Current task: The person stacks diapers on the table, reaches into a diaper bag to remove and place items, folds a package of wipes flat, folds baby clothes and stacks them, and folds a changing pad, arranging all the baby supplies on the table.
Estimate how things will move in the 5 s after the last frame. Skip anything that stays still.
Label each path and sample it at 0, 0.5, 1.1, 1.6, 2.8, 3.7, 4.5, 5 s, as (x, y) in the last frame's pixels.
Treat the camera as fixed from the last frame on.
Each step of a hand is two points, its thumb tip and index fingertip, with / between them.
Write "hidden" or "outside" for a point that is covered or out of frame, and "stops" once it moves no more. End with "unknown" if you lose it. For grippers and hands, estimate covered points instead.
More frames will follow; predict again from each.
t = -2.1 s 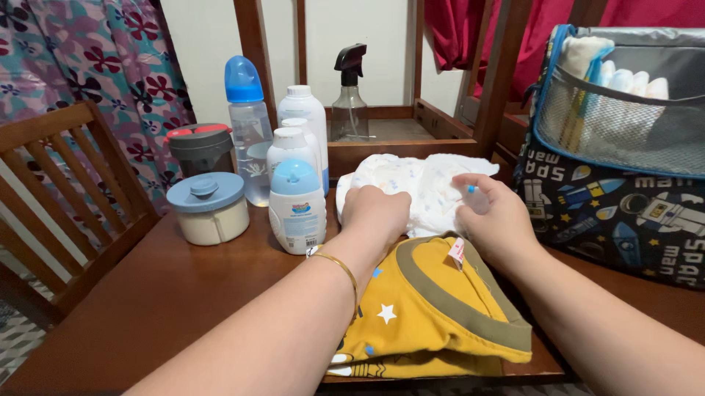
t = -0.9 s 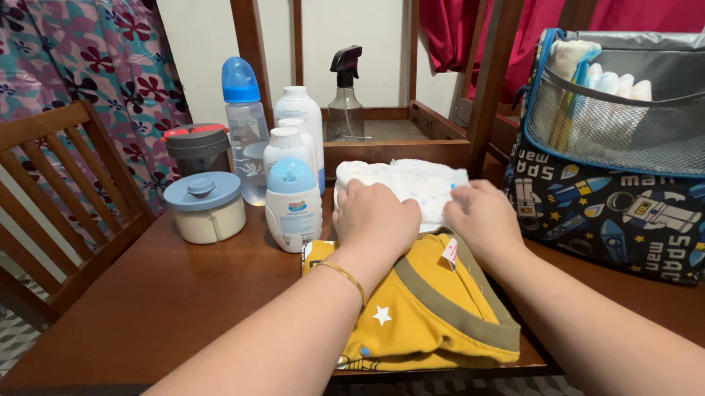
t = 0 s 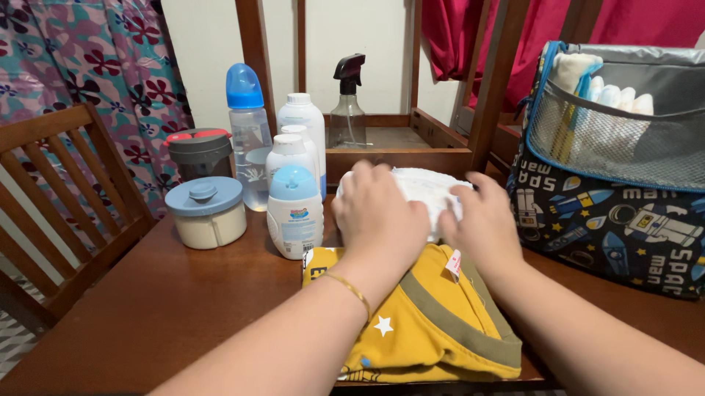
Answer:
white patterned diaper: (412, 194) (403, 191) (413, 191) (397, 188) (397, 188) (397, 188) (397, 188) hidden
white patterned diaper: (634, 124) (634, 124) (634, 124) (634, 124) (666, 85) (405, 146) (415, 178) (414, 183)
left hand: (411, 203)/(388, 181) (437, 208)/(399, 196) (459, 209)/(407, 193) (520, 231)/(490, 191) (512, 216)/(474, 183) (378, 138)/(394, 150) (386, 178)/(371, 168) (386, 194)/(369, 180)
right hand: (446, 210)/(454, 187) (429, 225)/(433, 203) (474, 254)/(475, 217) (617, 150)/(609, 115) (691, 34)/(683, 57) (469, 140)/(466, 132) (464, 185)/(464, 186) (470, 197)/(460, 193)

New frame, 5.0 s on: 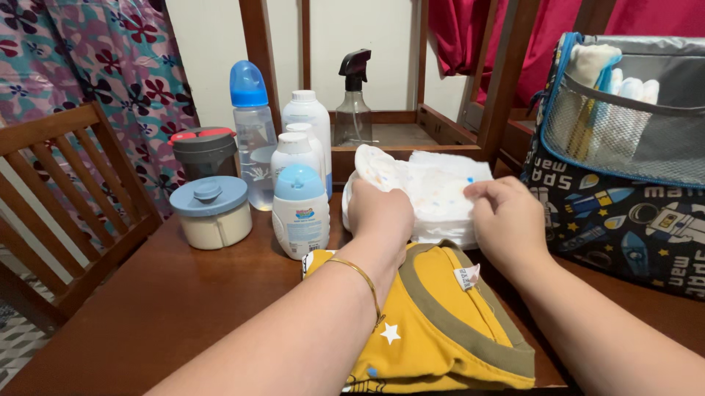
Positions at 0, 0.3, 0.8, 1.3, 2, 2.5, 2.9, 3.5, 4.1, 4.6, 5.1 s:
left hand: (396, 196)/(378, 182) (399, 198)/(374, 194) (389, 196)/(371, 206) (376, 190)/(370, 201) (374, 200)/(355, 204) (381, 196)/(356, 206) (385, 204)/(357, 201) (451, 222)/(437, 219) (451, 203)/(422, 210) (450, 200)/(396, 189) (605, 148)/(571, 98)
right hand: (482, 199)/(472, 194) (474, 204)/(476, 202) (439, 211)/(461, 187) (447, 203)/(464, 184) (448, 227)/(446, 206) (463, 209)/(467, 202) (458, 214)/(460, 213) (446, 218)/(445, 200) (477, 222)/(488, 202) (489, 202)/(500, 176) outside/(683, 62)

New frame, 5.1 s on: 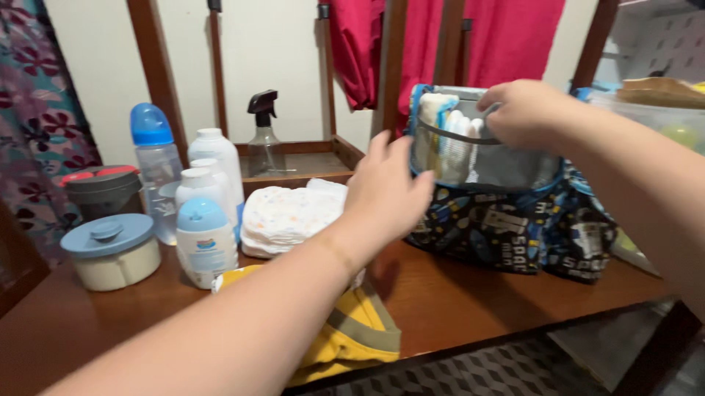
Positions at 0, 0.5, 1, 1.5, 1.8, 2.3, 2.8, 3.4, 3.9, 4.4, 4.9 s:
white patterned diaper: (473, 148) (473, 146) (488, 59) (339, 130) (294, 165) (309, 185) (320, 214) (295, 211) stops
left hand: (429, 173)/(407, 137) (474, 187)/(467, 131) (477, 145)/(426, 98) (332, 120)/(344, 114) (272, 156)/(307, 148) (286, 173)/(302, 180) (303, 176)/(254, 171) (326, 231)/(311, 207) (328, 235)/(325, 210) (327, 238)/(323, 211) (328, 241)/(335, 225)
right hand: (500, 119)/(480, 110) (492, 138)/(471, 142) (497, 20)/(492, 22) (340, 104)/(322, 90) (349, 178)/(350, 164) (357, 199)/(355, 176) (353, 216)/(350, 201) (338, 215)/(336, 213) (347, 218)/(351, 224) (343, 215)/(345, 224) (329, 209)/(347, 219)

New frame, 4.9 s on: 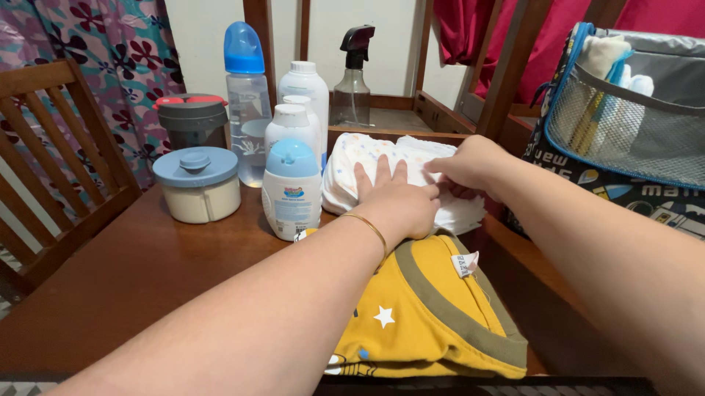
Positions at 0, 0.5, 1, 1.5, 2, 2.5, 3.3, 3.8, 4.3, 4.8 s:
white patterned diaper: (631, 112) (631, 112) (631, 112) (631, 112) (631, 112) (631, 112) (631, 112) (631, 112) (638, 96) (663, 87)
left hand: (432, 208)/(437, 190) (418, 219)/(427, 185) (425, 216)/(430, 194) (433, 208)/(441, 183) (433, 208)/(441, 187) (432, 210)/(439, 188) (498, 206)/(492, 163) (516, 215)/(495, 172) (512, 215)/(490, 193) (512, 214)/(486, 189)
right hand: (430, 170)/(448, 185) (426, 176)/(450, 180) (421, 173)/(450, 188) (429, 171)/(451, 188) (430, 172)/(458, 185) (431, 175)/(455, 187) (508, 259)/(508, 232) (616, 174)/(594, 162) (655, 85)/(635, 82) (684, 64)/(665, 68)

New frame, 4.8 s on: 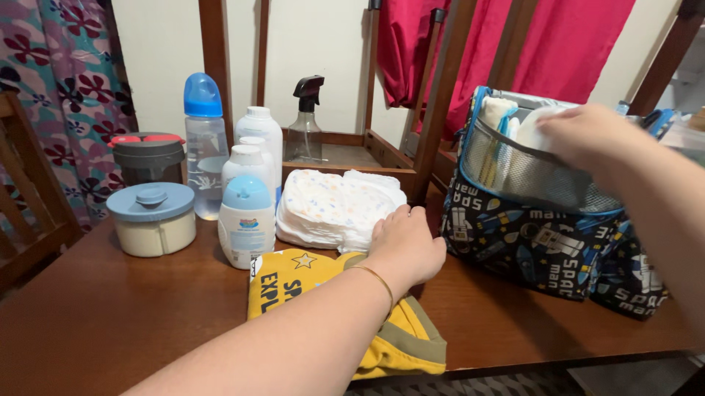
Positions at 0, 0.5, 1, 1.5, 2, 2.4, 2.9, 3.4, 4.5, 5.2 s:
white patterned diaper: (538, 143) (573, 71) (368, 115) (357, 158) (355, 195) (357, 201) (350, 200) stops
left hand: (440, 241)/(420, 222) (480, 220)/(441, 166) (392, 141)/(408, 148) (370, 180)/(374, 178) (340, 183)/(332, 178) (346, 201)/(297, 168) (368, 223)/(358, 193) (370, 240)/(349, 214) (383, 218)/(355, 198) (386, 215)/(338, 192)
right hand: (546, 128)/(538, 129) (610, 41)/(598, 8) (396, 165)/(383, 124) (410, 195)/(400, 188) (397, 222)/(410, 193) (400, 221)/(412, 202) (398, 218)/(409, 198) (367, 220)/(373, 202) (372, 224)/(384, 209) (419, 232)/(433, 216)

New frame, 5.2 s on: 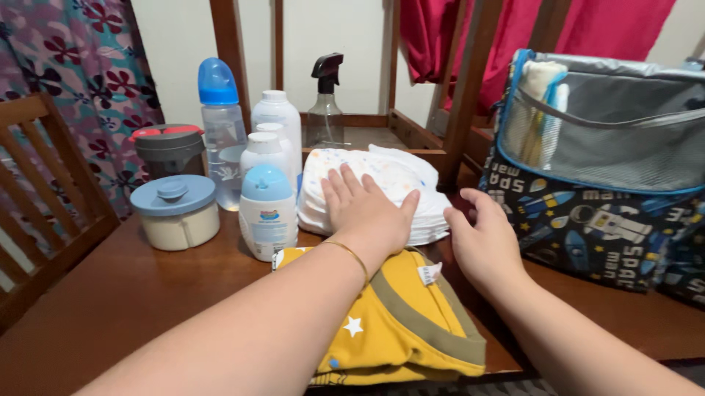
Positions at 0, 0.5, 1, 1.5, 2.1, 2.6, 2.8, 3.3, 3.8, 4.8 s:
white patterned diaper: (554, 121) (554, 121) (554, 121) (554, 121) (554, 121) (543, 107) (545, 105) (554, 114) (619, 62) (543, 49)
left hand: (413, 194)/(361, 172) (498, 215)/(497, 139) (500, 234)/(511, 181) (475, 252)/(462, 180) (467, 248)/(455, 182) (469, 247)/(456, 181) (469, 248)/(456, 181) (472, 248)/(458, 183) (471, 246)/(456, 181) (517, 215)/(433, 142)
right hand: (450, 212)/(465, 193) (536, 151)/(508, 155) (501, 157)/(493, 144) (524, 143)/(517, 134) (574, 92)/(555, 85) (564, 107)/(555, 103) (560, 109)/(555, 98) (557, 111)/(548, 110) (621, 45)/(619, 42) (572, 15)/outside

